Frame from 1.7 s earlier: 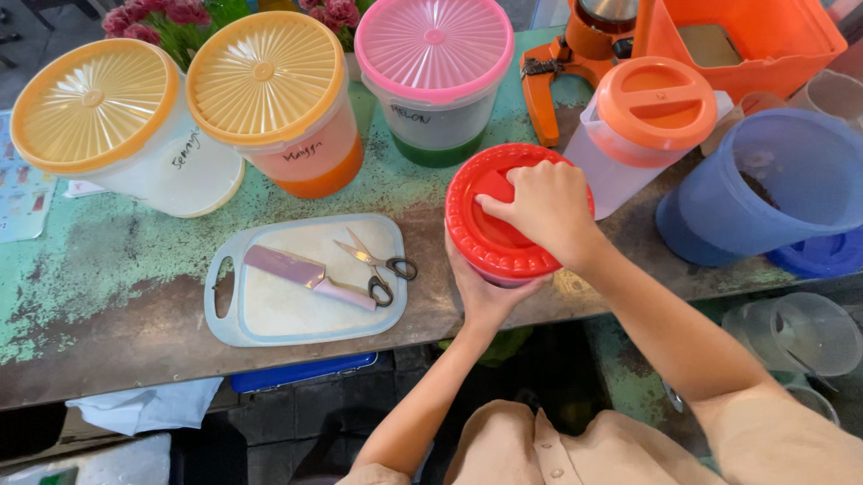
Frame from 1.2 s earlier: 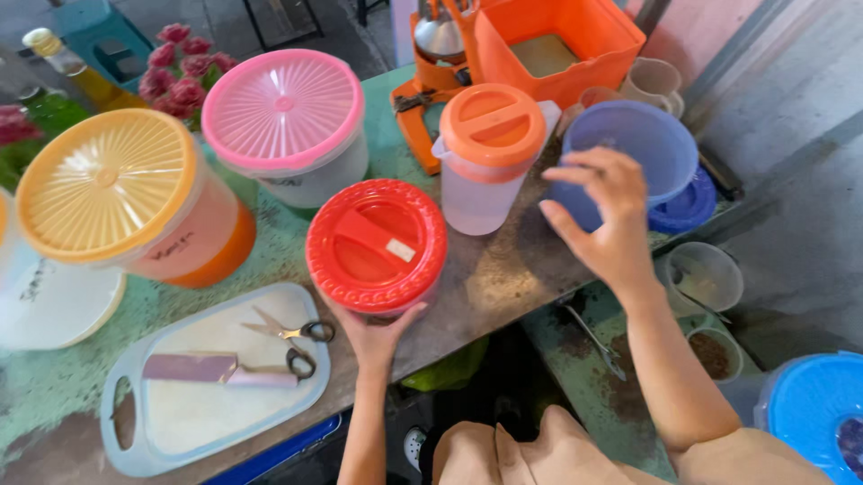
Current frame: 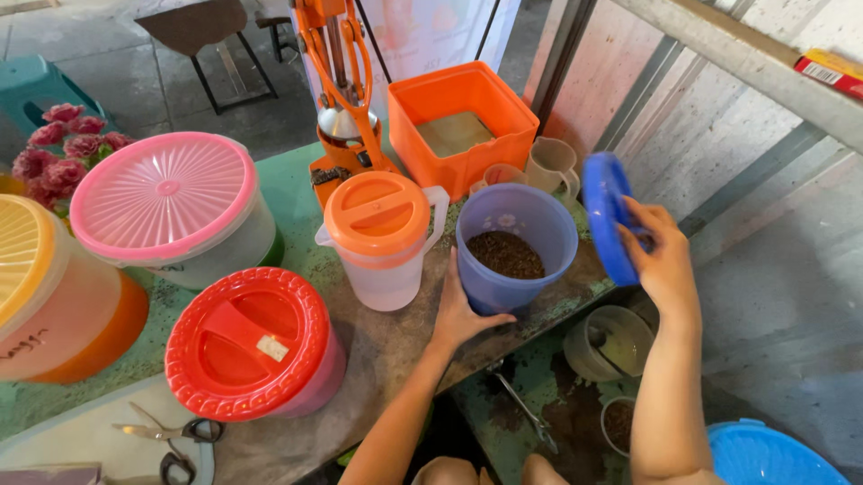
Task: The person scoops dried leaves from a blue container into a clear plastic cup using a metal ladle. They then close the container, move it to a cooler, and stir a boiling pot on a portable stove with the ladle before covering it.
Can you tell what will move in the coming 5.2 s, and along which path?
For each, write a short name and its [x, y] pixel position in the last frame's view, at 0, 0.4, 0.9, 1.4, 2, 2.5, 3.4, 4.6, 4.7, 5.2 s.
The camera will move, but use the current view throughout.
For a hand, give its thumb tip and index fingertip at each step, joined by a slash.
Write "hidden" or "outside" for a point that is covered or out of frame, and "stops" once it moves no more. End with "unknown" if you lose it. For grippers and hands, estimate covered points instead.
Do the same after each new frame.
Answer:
blue plastic container: [512, 249] [506, 262] [512, 259] [511, 260] [514, 260] [511, 261] [517, 258] [528, 258] [524, 260] [473, 399]
round dark blue lid: [611, 218] [516, 227] [520, 229] [525, 230] [525, 230] [525, 230] [531, 228] [542, 226] [538, 228] [532, 365]
left hand: [512, 321]/[448, 247] [515, 321]/[454, 246] [517, 320]/[456, 245] [517, 319]/[455, 245] [518, 319]/[457, 245] [518, 321]/[458, 246] [520, 317]/[460, 245] [505, 312]/[449, 240] [518, 317]/[457, 234] [445, 390]/[472, 322]
right hand: [610, 230]/[615, 203] [522, 235]/[513, 208] [526, 217]/[518, 172] [493, 184]/[491, 134] [496, 171]/[508, 120] [470, 144]/[470, 102] [494, 211]/[508, 186] [549, 239]/[523, 212] [544, 240]/[525, 215] [525, 360]/[535, 345]

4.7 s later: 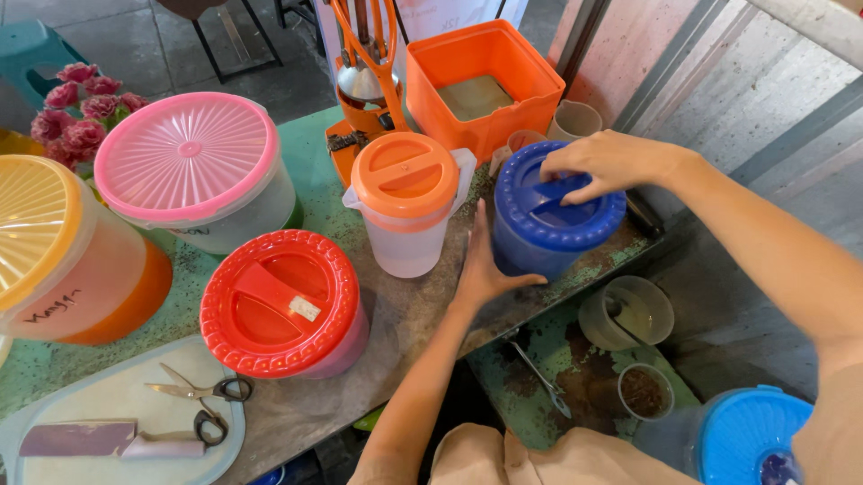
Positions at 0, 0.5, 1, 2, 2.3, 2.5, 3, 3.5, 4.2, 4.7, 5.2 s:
blue plastic container: [549, 226] [496, 362] [472, 425] [485, 435] [489, 391] [529, 287] [535, 236] [541, 227] [545, 229] stops
round dark blue lid: [560, 195] [550, 332] [537, 400] [557, 417] [548, 364] [563, 253] [542, 209] [560, 186] [557, 201] stops
left hand: [538, 285]/[477, 201] [466, 354]/[491, 290] [447, 396]/[484, 358] [450, 402]/[503, 367] [446, 395]/[489, 308] [493, 332]/[485, 227] [534, 298]/[467, 220] [543, 297]/[474, 223] [548, 296]/[486, 223] stops
right hand: [568, 206]/[548, 181] [547, 325]/[557, 312] [537, 415]/[528, 383] [573, 432]/[536, 392] [572, 363]/[531, 348] [598, 256]/[546, 257] [537, 211]/[542, 178] [549, 198]/[541, 168] [553, 209]/[536, 183] [552, 211]/[536, 185] [571, 153]/[560, 128]

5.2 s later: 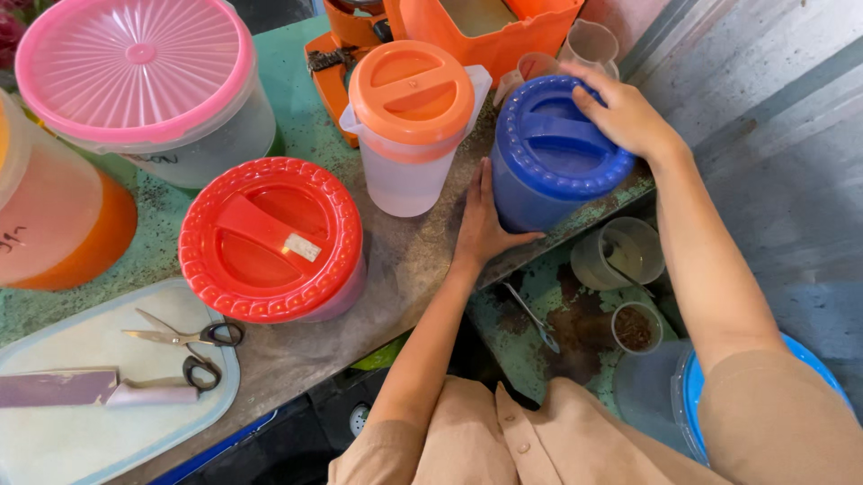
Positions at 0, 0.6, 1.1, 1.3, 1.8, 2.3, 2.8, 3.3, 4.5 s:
pink container with red lid: [275, 244] [275, 244] [275, 244] [275, 244] [275, 244] [275, 244] [275, 244] [299, 288] outside
blue plastic container: [550, 167] [548, 165] [546, 166] [544, 168] [539, 166] [482, 170] [244, 146] [247, 153] outside
round dark blue lid: [565, 136] [562, 135] [558, 135] [555, 137] [552, 133] [489, 112] [174, 50] [210, 83] outside
left hand: [543, 238]/[483, 161] [541, 239]/[481, 161] [540, 235]/[481, 161] [538, 235]/[479, 158] [532, 232]/[472, 154] [477, 304]/[332, 211] [282, 258]/[108, 194] [184, 305]/[132, 256] outside
right hand: [587, 78]/[574, 49] [552, 88]/[541, 49] [531, 142]/[559, 112] [524, 138]/[560, 115] [615, 109]/[613, 80] [555, 185]/[525, 144] [335, 162]/[315, 103] [345, 170]/[308, 150] outside

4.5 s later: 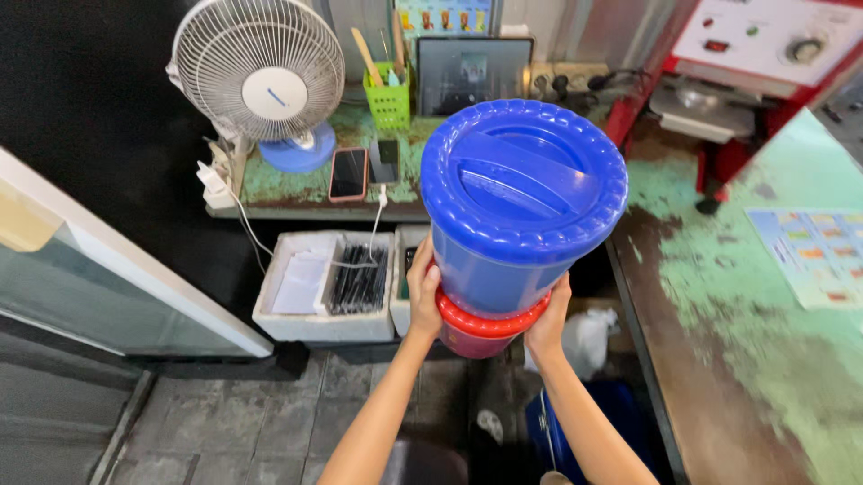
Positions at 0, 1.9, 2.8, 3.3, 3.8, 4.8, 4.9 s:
pink container with red lid: [485, 323] [513, 159] hidden hidden hidden hidden hidden
blue plastic container: [510, 236] hidden [421, 371] [430, 376] stops
round dark blue lid: [523, 175] hidden [430, 351] [439, 359] stops
black storage bin lid: [371, 350] [371, 350] [372, 350] [386, 350] [394, 351] [390, 350] [385, 350]
left hand: [436, 270]/[438, 232] [324, 352]/[333, 350] [349, 341]/[373, 346] [364, 338]/[379, 348] [365, 350]/[374, 348] [313, 349]/[310, 344] [311, 352]/[310, 346]

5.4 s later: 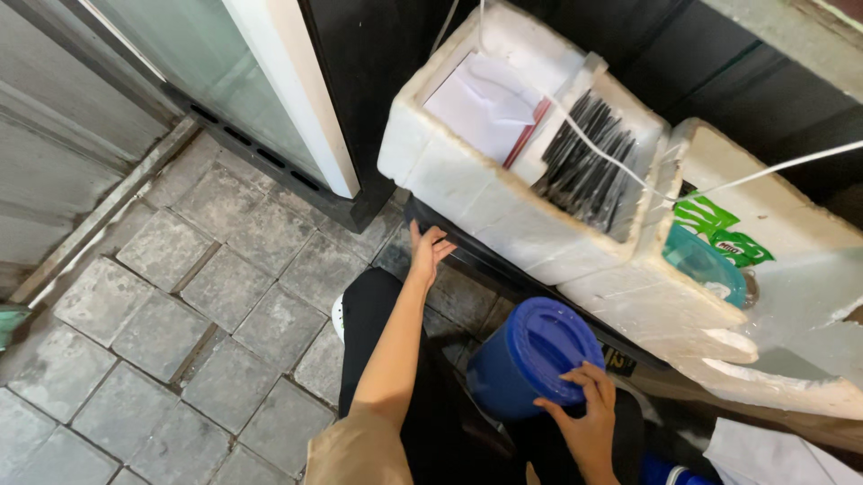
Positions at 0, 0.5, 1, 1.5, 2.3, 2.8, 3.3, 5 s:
blue plastic container: [529, 364] [511, 337] [522, 286] [467, 222] [474, 209] [482, 200] [480, 191] hidden
round dark blue lid: [556, 350] [572, 348] [558, 312] hidden hidden [490, 195] [488, 185] hidden
black storage bin lid: [519, 280] [535, 274] [549, 272] [550, 268] [527, 235] [528, 211] [525, 204] [532, 251]
left hand: [443, 221]/[423, 207] [467, 213]/[463, 207] [490, 216]/[484, 211] [509, 225]/[492, 201] [517, 221]/[505, 222] [530, 212]/[512, 220] [527, 203]/[515, 199] [482, 199]/[471, 178]
right hand: [539, 399]/[567, 381] [562, 360]/[557, 363] [542, 290]/[540, 294] [482, 244]/[500, 233] [496, 276]/[508, 265] [502, 264]/[510, 253] [482, 244]/[489, 234] unknown

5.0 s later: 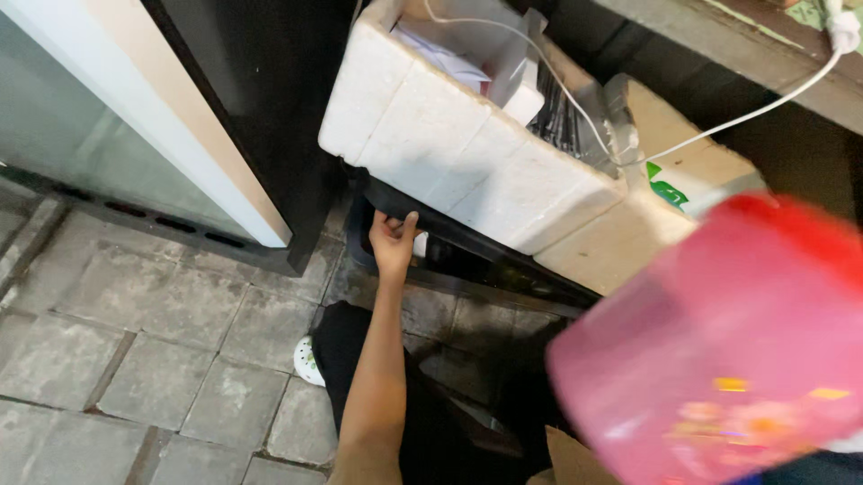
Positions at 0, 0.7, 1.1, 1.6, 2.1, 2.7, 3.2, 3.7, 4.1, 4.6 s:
pink container with red lid: hidden [455, 285] [473, 253] [395, 222] [394, 236] hidden hidden hidden hidden hidden
black storage bin lid: [479, 245] [513, 241] [517, 241] [513, 244] [497, 239] [472, 283] [472, 289] [447, 268] hidden hidden
left hand: [416, 207]/[400, 189] [453, 206]/[437, 186] [465, 208]/[451, 190] [476, 215]/[459, 196] [471, 214]/[452, 212] [389, 242]/[396, 246] [378, 263]/[386, 269] [484, 289]/[509, 260] [733, 270]/[717, 207] unknown

